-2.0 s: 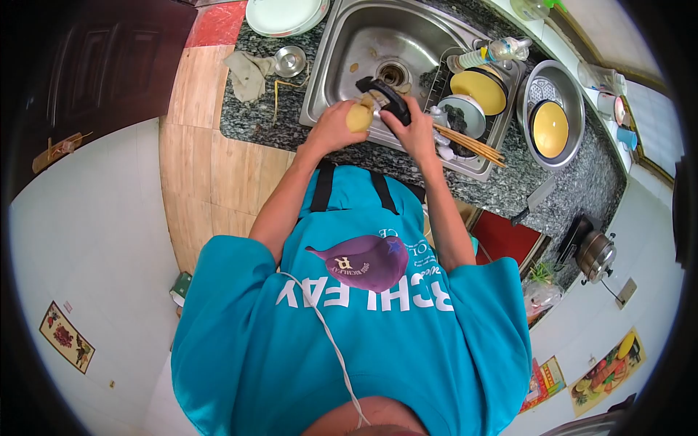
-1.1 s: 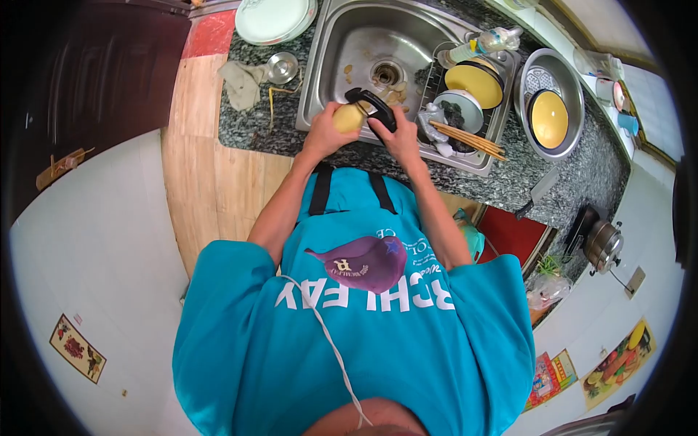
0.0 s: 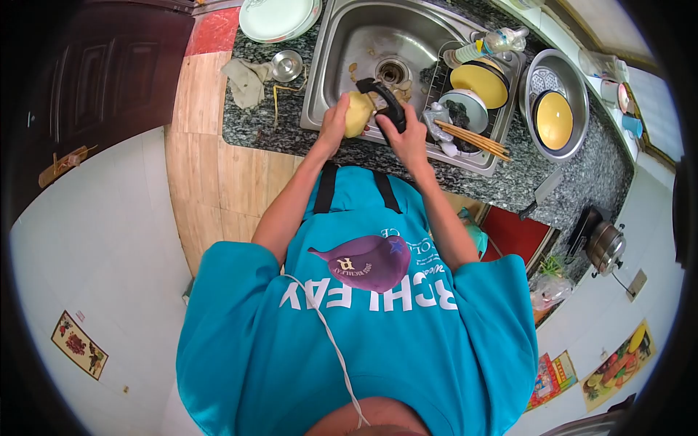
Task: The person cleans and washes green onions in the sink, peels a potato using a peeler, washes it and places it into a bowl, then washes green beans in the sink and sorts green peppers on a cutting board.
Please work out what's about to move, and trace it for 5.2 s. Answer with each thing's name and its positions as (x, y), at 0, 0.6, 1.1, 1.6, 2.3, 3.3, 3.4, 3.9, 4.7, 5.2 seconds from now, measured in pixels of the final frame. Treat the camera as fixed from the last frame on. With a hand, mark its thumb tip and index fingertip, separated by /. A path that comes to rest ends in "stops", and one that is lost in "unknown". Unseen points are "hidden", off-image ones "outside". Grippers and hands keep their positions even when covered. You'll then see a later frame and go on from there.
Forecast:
black peeler: (386, 100) (406, 99) (408, 103) (382, 104) (401, 105) (400, 102) (388, 101) (388, 101) (395, 103) (382, 104)
right hand: (379, 118)/(395, 109) (399, 110)/(414, 108) (404, 114)/(417, 117) (378, 120)/(394, 113) (394, 116)/(409, 113) (394, 111)/(401, 113) (388, 111)/(384, 116) (380, 114)/(392, 109) (388, 117)/(401, 114) (377, 121)/(393, 114)

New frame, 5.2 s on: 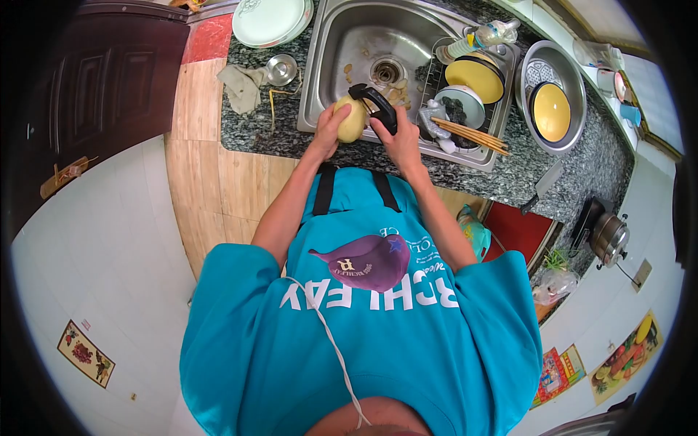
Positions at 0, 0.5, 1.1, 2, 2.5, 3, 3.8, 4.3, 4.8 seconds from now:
peeled potato: (350, 119) (347, 117) (260, 122) (443, 103) (439, 100) (405, 89) (413, 84) (416, 61) (416, 66)
black peeler: (377, 104) (389, 112) (283, 101) (271, 104) stops
yellow bowl with dark blue rim: (473, 81) (473, 81) (473, 81) (473, 81) (473, 73) (466, 95) (409, 87) (417, 66) (415, 69)
left hand: (347, 106)/(355, 103) (340, 104)/(358, 107) (242, 117)/(262, 105) (454, 98)/(441, 95) (450, 94)/(438, 92) (411, 82)/(399, 75) (397, 78)/(381, 59) (394, 71)/(397, 60) (393, 74)/(395, 64)
right hand: (372, 121)/(389, 113) (382, 126)/(397, 124) (285, 123)/(294, 102) (497, 106)/(504, 104) (497, 98)/(501, 96) (506, 107)/(510, 101) (434, 106)/(440, 107) (478, 60)/(479, 51) (478, 73)/(479, 66)

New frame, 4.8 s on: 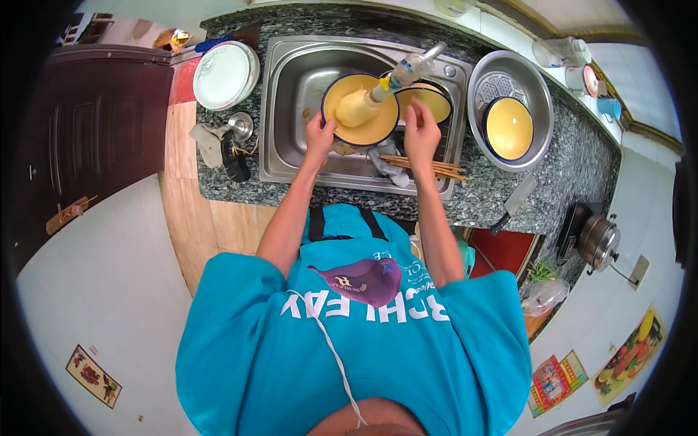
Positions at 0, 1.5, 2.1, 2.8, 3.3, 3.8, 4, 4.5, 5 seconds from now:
peeled potato: (356, 109) (359, 119) (364, 116) (357, 125) (421, 217) (470, 318) (474, 338) (482, 361) (491, 350)
yellow bowl with dark blue rim: (360, 110) (363, 121) (363, 116) (355, 125) (417, 214) (469, 316) (473, 337) (482, 361) (491, 350)
left hand: (334, 122)/(336, 110) (339, 135)/(341, 121) (341, 131)/(343, 116) (329, 140)/(332, 127) (391, 207)/(401, 198) (464, 309)/(469, 307) (473, 331)/(475, 328) (484, 358)/(486, 355) (491, 349)/(493, 346)
right hand: (411, 109)/(414, 100) (358, 132)/(371, 110) (406, 90)/(406, 76) (418, 128)/(411, 127) (403, 242)/(400, 234) (454, 326)/(455, 320) (460, 344)/(461, 339) (470, 364)/(472, 360) (481, 354)/(482, 350)

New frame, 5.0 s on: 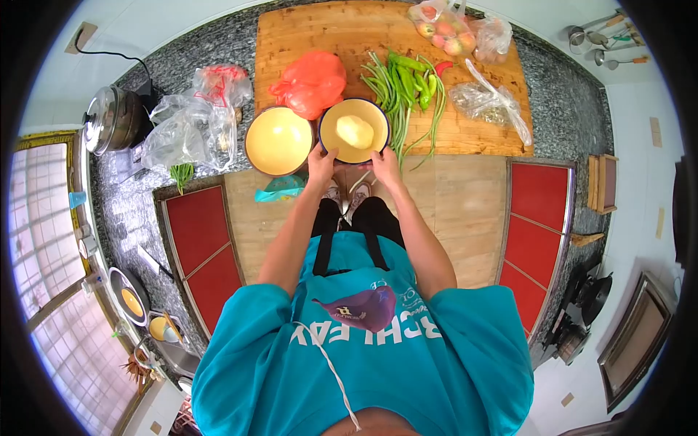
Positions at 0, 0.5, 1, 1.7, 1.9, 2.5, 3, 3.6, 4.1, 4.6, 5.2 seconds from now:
bunch of long green beans: (397, 107) (397, 107) (397, 107) (419, 127) (424, 126) (434, 109) (454, 134) (425, 199) (376, 269) (346, 260) (285, 352)
left hand: (337, 147)/(337, 138) (346, 169)/(346, 168) (411, 141)/(392, 117) (428, 124)/(427, 124) (436, 121)/(431, 124) (441, 137)/(435, 117) (457, 176)/(451, 184) (408, 237)/(397, 246) (364, 299)/(367, 283) (363, 274)/(357, 271) (293, 354)/(295, 352)
right hand: (372, 149)/(368, 146) (397, 150)/(396, 151) (435, 121)/(448, 123) (444, 121)/(446, 124) (442, 119)/(440, 123) (433, 111)/(425, 114) (459, 117)/(460, 126) (431, 187)/(434, 198) (369, 274)/(372, 279) (368, 275)/(365, 266) (305, 358)/(295, 353)

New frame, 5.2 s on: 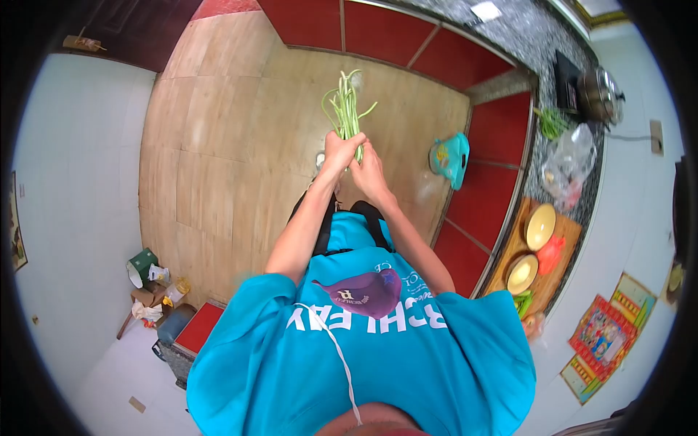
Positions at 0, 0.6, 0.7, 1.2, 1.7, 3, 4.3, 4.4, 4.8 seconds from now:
bunch of long green beans: (347, 116) outside outside outside outside outside outside outside outside
left hand: (360, 137)/(358, 139) (328, 2)/(325, 7) outside outside outside outside outside outside outside
right hand: (350, 154)/(359, 140) (325, 17)/(326, 18) outside/(325, 2) outside outside outside outside outside outside

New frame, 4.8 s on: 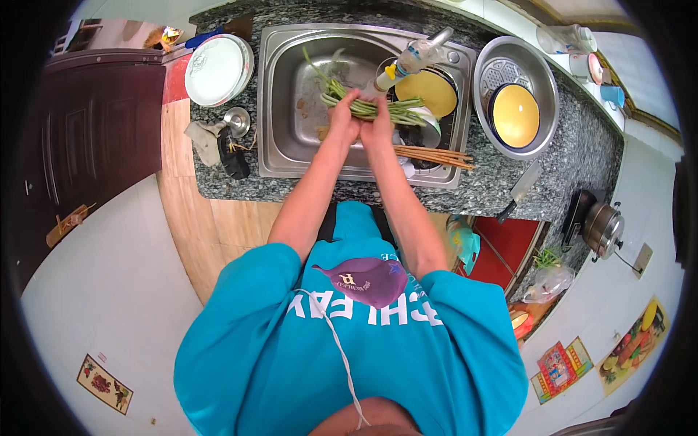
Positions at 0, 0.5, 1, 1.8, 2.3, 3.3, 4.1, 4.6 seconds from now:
bunch of long green beans: (369, 108) (333, 109) (346, 122) (359, 104) (346, 114) (374, 98) (352, 124) (356, 153)
left hand: (357, 89)/(362, 91) (307, 95)/(315, 98) (327, 93)/(326, 98) (332, 82)/(342, 92) (320, 96)/(330, 105) (350, 86)/(361, 82) (319, 102)/(326, 114) (332, 121)/(336, 134)
right hand: (381, 95)/(374, 96) (367, 90)/(366, 87) (374, 107)/(382, 102) (426, 132)/(420, 126) (358, 97)/(361, 95) (398, 71)/(395, 66) (373, 117)/(371, 116) (379, 155)/(377, 151)

